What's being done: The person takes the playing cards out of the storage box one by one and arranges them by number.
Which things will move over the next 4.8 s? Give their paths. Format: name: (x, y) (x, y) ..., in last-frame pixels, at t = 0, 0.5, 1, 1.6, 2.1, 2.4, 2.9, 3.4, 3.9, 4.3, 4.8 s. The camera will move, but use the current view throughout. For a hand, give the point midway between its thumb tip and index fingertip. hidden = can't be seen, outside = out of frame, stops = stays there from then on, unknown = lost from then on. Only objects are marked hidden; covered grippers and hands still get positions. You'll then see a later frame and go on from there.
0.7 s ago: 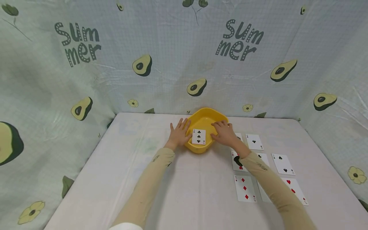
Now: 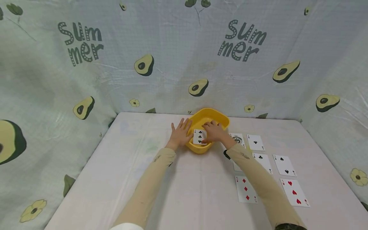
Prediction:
three of clubs playing card: (200, 137) (200, 136) (200, 137) (201, 134) (201, 131) (203, 128) (211, 125) (222, 135) (238, 145) (256, 155) (279, 171)
right hand: (199, 134) (197, 136) (197, 137) (197, 133) (198, 131) (200, 128) (208, 126) (219, 135) (235, 145) (253, 154) (275, 171)

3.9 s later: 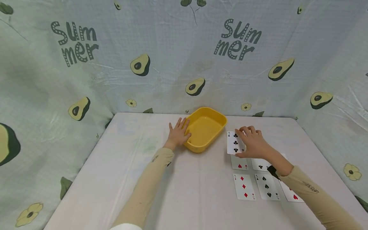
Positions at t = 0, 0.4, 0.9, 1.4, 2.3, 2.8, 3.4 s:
three of clubs playing card: (236, 142) (253, 151) (276, 167) (298, 178) (315, 186) stops
right hand: (233, 143) (251, 151) (273, 167) (293, 179) (311, 186) (311, 187) (302, 178)

